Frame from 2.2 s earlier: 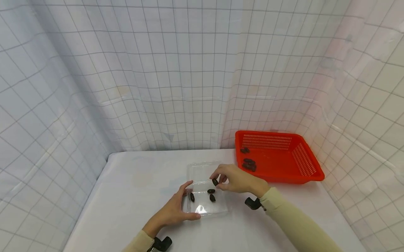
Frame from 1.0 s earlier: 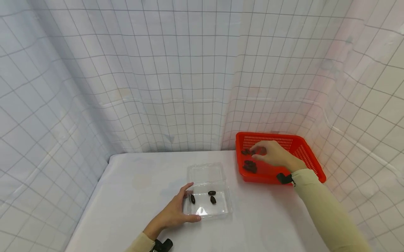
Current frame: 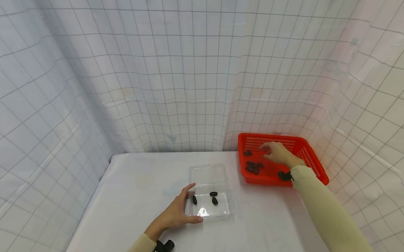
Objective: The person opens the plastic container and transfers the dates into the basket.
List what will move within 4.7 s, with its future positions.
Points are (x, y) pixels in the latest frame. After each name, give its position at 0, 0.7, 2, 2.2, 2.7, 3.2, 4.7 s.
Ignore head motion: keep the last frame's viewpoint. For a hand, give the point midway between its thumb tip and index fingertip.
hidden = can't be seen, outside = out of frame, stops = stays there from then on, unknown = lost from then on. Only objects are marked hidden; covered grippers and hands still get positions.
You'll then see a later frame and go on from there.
dark brown date: (194, 200) (194, 200) (194, 200) (195, 202) (196, 206) (198, 210) (204, 198)
right hand: (254, 153) (236, 160) (195, 202) (193, 204) (193, 206) (193, 209) (197, 200)

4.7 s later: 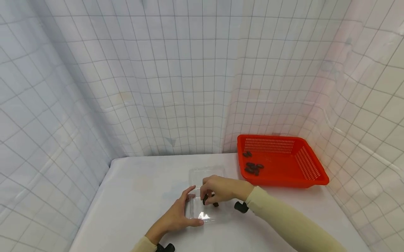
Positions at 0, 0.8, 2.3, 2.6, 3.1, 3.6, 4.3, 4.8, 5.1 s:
dark brown date: (205, 200) (215, 184) (245, 154) (245, 154) (252, 163) stops
right hand: (198, 202) (208, 187) (238, 154) (240, 152) (240, 152) (235, 154) (225, 165) (218, 179) (214, 187)

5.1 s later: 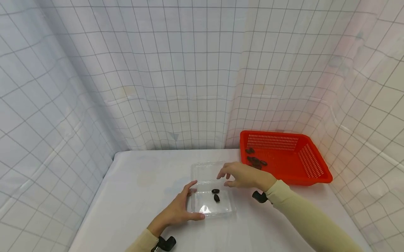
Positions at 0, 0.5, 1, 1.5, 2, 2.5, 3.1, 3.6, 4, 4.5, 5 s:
dark brown date: (217, 198) (217, 198) (214, 199) (206, 204) (206, 203) (206, 200) (208, 195) (217, 186) (229, 175) (245, 162) (256, 156)
right hand: (215, 183) (210, 194) (206, 201) (200, 206) (200, 205) (200, 202) (202, 198) (210, 189) (222, 178) (237, 165) (248, 157)

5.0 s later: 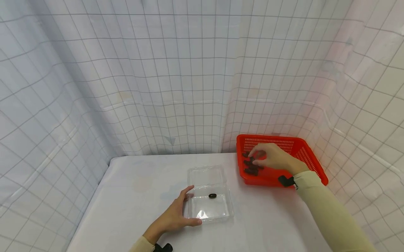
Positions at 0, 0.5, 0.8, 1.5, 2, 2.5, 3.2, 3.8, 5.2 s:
dark brown date: (252, 159) (258, 157) (261, 157) (265, 175) stops
dark brown date: (212, 196) (212, 196) (212, 196) (212, 196) (212, 196) (212, 196) (212, 196) (212, 196) (205, 206)
right hand: (245, 161) (251, 159) (253, 160) (252, 161) (243, 164) (233, 173) (218, 188) (208, 198) (198, 208)

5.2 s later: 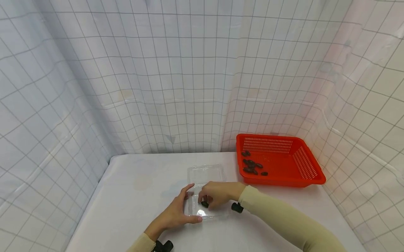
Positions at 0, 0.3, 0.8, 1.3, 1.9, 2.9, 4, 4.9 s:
dark brown date: (205, 204) (204, 205) (204, 203) (205, 200) (210, 193) (229, 171) (252, 154) (257, 150)
right hand: (197, 206) (197, 206) (197, 205) (198, 201) (204, 194) (222, 172) (245, 155) (250, 152)

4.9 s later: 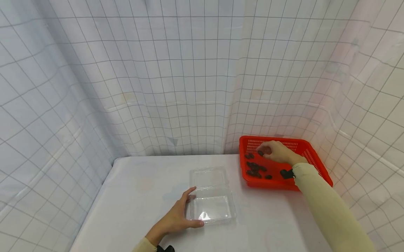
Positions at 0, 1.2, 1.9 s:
right hand: (254, 154) (253, 156) (246, 164)

